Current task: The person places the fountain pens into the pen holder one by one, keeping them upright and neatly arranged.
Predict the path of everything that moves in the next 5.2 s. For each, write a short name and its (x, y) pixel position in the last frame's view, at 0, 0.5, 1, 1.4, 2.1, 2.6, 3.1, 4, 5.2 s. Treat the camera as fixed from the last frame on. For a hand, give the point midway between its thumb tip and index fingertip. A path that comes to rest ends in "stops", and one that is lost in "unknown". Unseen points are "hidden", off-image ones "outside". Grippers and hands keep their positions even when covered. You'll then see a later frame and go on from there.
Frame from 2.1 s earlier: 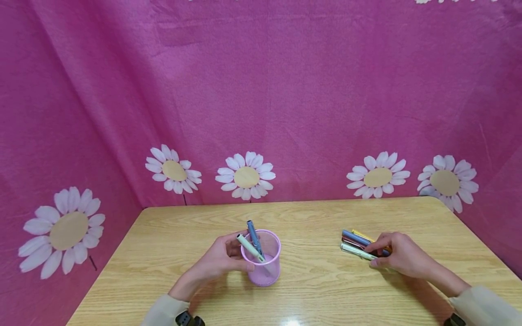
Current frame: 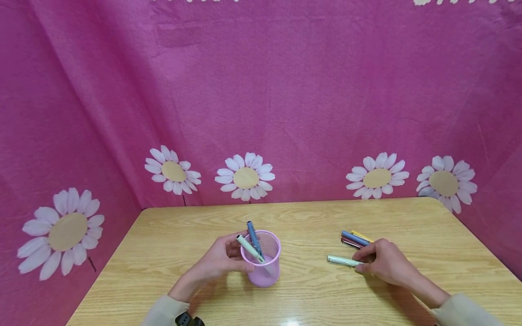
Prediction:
pale green fountain pen: (356, 264) (351, 264) (350, 264) (349, 264) (348, 263) (347, 261) (345, 258) (337, 253) (302, 246)
right hand: (352, 261) (347, 261) (343, 262) (341, 263) (341, 261) (340, 259) (340, 256) (331, 252) (299, 240)

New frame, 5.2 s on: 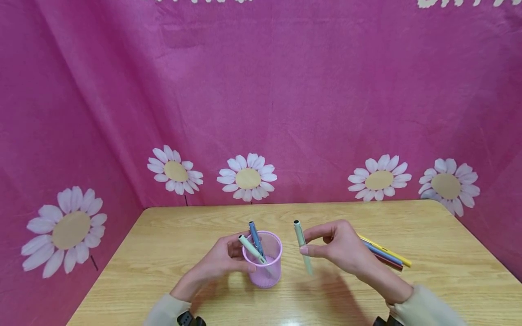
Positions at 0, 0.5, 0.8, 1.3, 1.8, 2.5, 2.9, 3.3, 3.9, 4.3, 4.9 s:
pale green fountain pen: (303, 247) (288, 235) (280, 229) (272, 231) (270, 235) (268, 238) (267, 238) (264, 261) stops
right hand: (301, 241) (288, 230) (280, 225) (273, 225) (271, 231) (269, 235) (268, 235) (277, 232) (309, 242) (333, 251) (349, 254)

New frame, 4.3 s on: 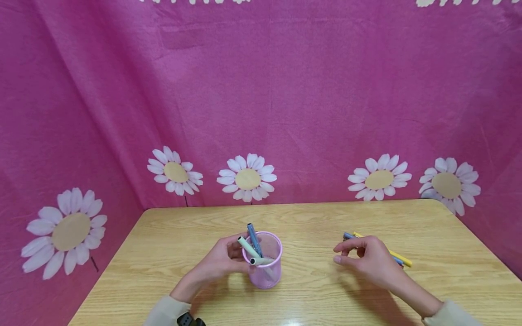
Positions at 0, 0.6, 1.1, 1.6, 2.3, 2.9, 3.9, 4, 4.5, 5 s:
dark red fountain pen: (370, 255) (370, 255) (370, 255) (370, 255) (370, 255) (370, 254) (360, 261) (357, 263) stops
right hand: (333, 251) (349, 254) (359, 255) (368, 251) (365, 250) (363, 251) (356, 257) (355, 258) stops

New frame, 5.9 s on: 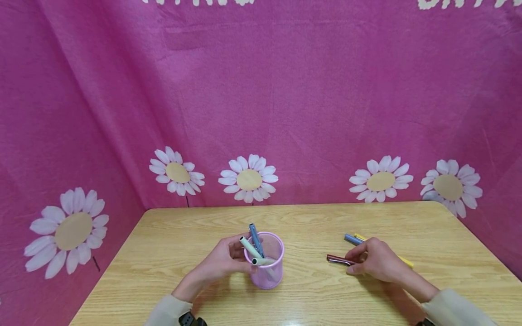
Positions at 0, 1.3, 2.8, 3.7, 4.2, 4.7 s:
dark red fountain pen: (352, 264) (350, 260) (344, 260) (335, 259) (325, 254) (314, 249)
right hand: (345, 262) (342, 258) (336, 255) (328, 252) (320, 248) (311, 243)

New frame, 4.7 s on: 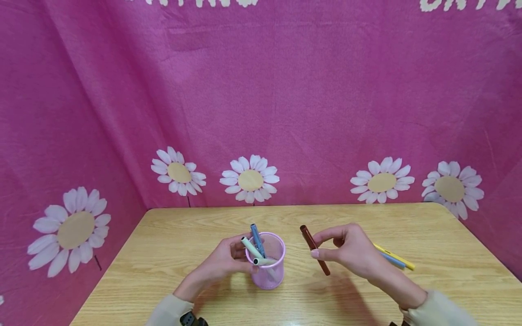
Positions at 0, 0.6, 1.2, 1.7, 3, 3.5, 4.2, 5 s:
dark red fountain pen: (315, 249) (300, 240) (286, 230) (276, 229) (271, 239) (265, 249) stops
right hand: (312, 243) (298, 236) (286, 224) (276, 224) (271, 233) (268, 241) (283, 244) (342, 251)

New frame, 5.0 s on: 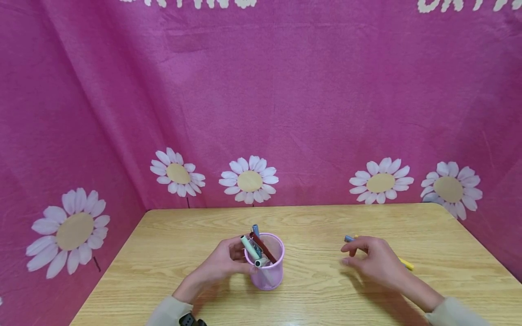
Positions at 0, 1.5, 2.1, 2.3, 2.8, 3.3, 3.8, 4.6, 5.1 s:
light blue fountain pen: (350, 239) (364, 256) (361, 263) (360, 264) (358, 265) (352, 266) (350, 266) (347, 262) (340, 261)
right hand: (341, 252) (363, 253) (359, 259) (357, 261) (354, 262) (348, 263) (344, 264) (340, 260) (335, 257)

